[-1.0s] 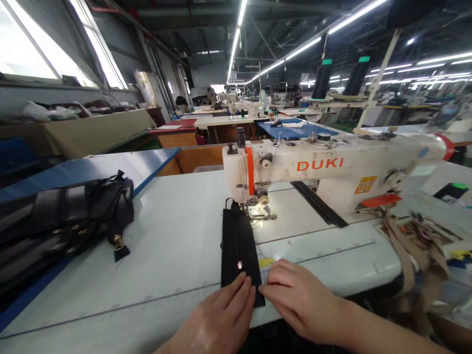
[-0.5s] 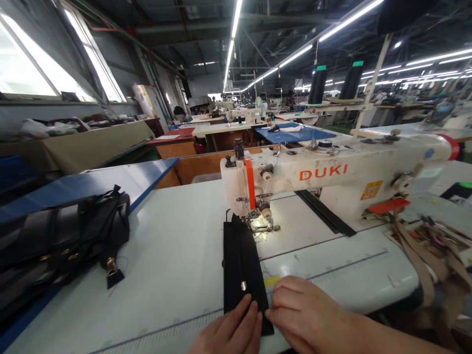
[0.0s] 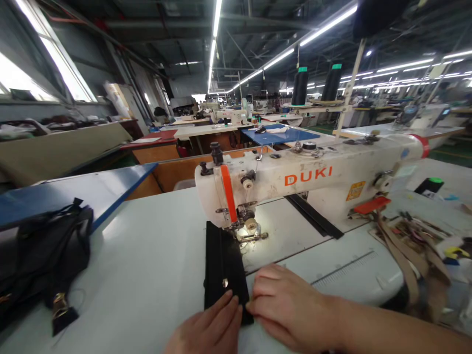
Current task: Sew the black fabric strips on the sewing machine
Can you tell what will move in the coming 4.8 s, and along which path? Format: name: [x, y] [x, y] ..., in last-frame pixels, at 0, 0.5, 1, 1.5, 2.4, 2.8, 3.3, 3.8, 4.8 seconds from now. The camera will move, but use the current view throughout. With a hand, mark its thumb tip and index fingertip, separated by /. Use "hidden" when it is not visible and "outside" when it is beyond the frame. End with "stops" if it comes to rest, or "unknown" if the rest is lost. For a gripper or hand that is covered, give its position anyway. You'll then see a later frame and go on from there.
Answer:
black zippered fabric panel: [224, 272] [221, 249] [215, 235] [194, 254] hidden hidden hidden hidden hidden
black fabric strip: hidden hidden hidden hidden [310, 213] [315, 211] [275, 259] outside [209, 301]
left hand: [231, 325]/[244, 310] [228, 277]/[236, 266] [228, 247]/[230, 240] [198, 302]/[213, 285] [186, 256]/[192, 247] [183, 272]/[189, 258] [214, 341]/[222, 308] outside/[202, 312] outside
right hand: [255, 320]/[249, 317] [243, 270]/[244, 268] [246, 255]/[247, 258] [254, 257]/[248, 264] [328, 230]/[323, 225] [339, 218]/[331, 223] unknown

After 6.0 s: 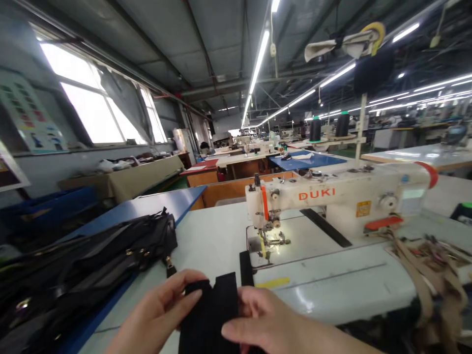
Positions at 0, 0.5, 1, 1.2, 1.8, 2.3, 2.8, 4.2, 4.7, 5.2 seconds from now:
black fabric strip: [247, 277] [247, 277] [247, 277] [250, 309] [268, 293] [267, 288] [267, 288] [274, 293] [274, 286] [274, 284]
black zippered fabric panel: [210, 323] [223, 324] [222, 323] [225, 316] [257, 294] [256, 290] [255, 290] [259, 291] [258, 278] [259, 277]
left hand: [205, 293]/[206, 285] [195, 307]/[216, 278] [209, 325]/[230, 293] [212, 309]/[231, 282] [251, 282]/[268, 270] [251, 279]/[266, 265] [251, 278]/[266, 267] [255, 280]/[270, 260] [255, 267]/[269, 250] [255, 264]/[268, 247]
right hand: [222, 336]/[216, 321] [227, 349]/[226, 348] [232, 304]/[238, 315] [238, 319]/[236, 284] [260, 311]/[252, 291] [266, 310]/[250, 298] [266, 314]/[249, 304] [268, 271]/[267, 271] [268, 259]/[266, 260] [268, 259]/[267, 260]

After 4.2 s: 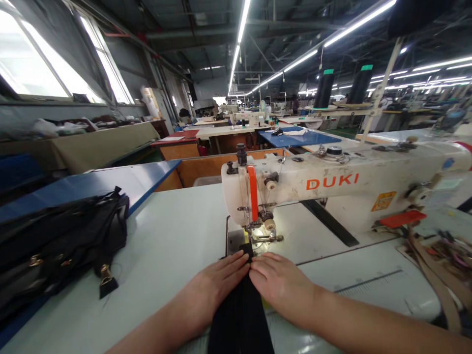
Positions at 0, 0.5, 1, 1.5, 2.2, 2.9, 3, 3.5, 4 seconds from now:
black fabric strip: [257, 300] [258, 286] [259, 283] [262, 306] [264, 305] [265, 302] [263, 300] [261, 305] [259, 298]
black zippered fabric panel: [237, 313] [238, 291] [239, 289] [241, 301] [244, 304] [245, 303] [244, 302] [242, 306] [241, 300]
left hand: [233, 296]/[255, 269] [234, 275]/[254, 252] [235, 270]/[253, 249] [227, 331]/[261, 316] outside/[267, 345] outside/[270, 350] outside/[267, 347] outside outside
right hand: [252, 281]/[250, 279] [251, 262]/[250, 262] [252, 261]/[251, 262] [261, 271]/[250, 268] outside outside outside outside outside

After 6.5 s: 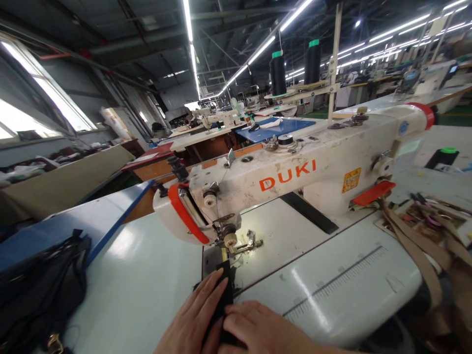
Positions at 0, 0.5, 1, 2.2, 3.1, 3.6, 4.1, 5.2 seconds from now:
black fabric strip: [228, 295] [229, 299] [231, 326] [238, 318] [242, 330] [238, 335] [238, 332] [241, 331]
black zippered fabric panel: [214, 313] [216, 332] outside [220, 332] [219, 329] [214, 342] [215, 342] [218, 337]
left hand: [218, 319]/[227, 282] [220, 319]/[227, 283] [220, 319]/[229, 286] [225, 288]/[231, 263] outside/[241, 319] outside outside outside
right hand: outside/[228, 348] outside/[230, 343] [230, 347]/[229, 337] [233, 302]/[234, 299] [252, 314]/[236, 309] outside outside outside

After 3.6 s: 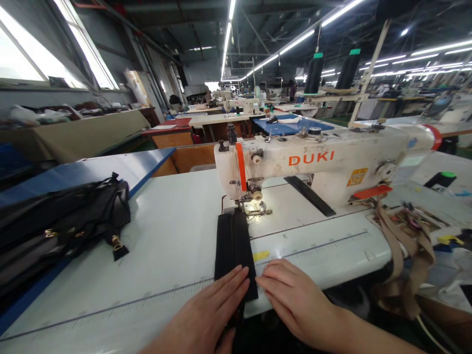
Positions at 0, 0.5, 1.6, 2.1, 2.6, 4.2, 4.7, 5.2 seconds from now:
black fabric strip: [250, 256] [249, 256] [251, 256] [250, 254] [247, 237] [224, 243] hidden hidden
black zippered fabric panel: [234, 256] [233, 257] [235, 256] [234, 255] [232, 235] [211, 246] [197, 254] [184, 262]
left hand: [217, 323]/[257, 283] [228, 305]/[253, 288] [240, 309]/[255, 294] unknown
right hand: [268, 294]/[255, 294] [265, 294]/[253, 297] [267, 293]/[257, 299] [260, 289]/[255, 294] [257, 267]/[255, 269] [229, 252]/[233, 268] [201, 331]/[201, 338] [311, 207]/[312, 204]

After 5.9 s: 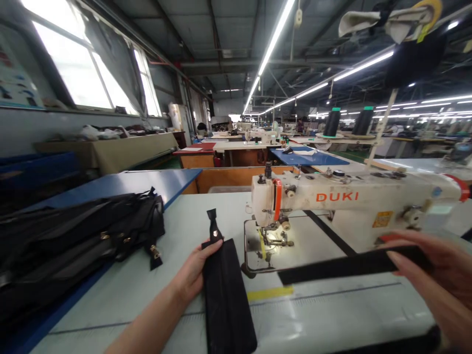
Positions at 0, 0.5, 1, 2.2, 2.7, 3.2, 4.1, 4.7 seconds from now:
black zippered fabric panel: [227, 295] [238, 307] [238, 306] [218, 344] outside [224, 328] [254, 286] [255, 283]
black fabric strip: [350, 265] [249, 287] [251, 297] [251, 297] [251, 297] [266, 309] [267, 281] [268, 275]
left hand: [226, 244]/[226, 242] [226, 242]/[228, 243] [229, 244]/[228, 247] outside/[232, 325] outside/[229, 325] [212, 323]/[234, 300] [255, 280]/[269, 268] [253, 277]/[267, 269]
right hand: [392, 261]/[388, 235] [250, 264]/[242, 258] unknown

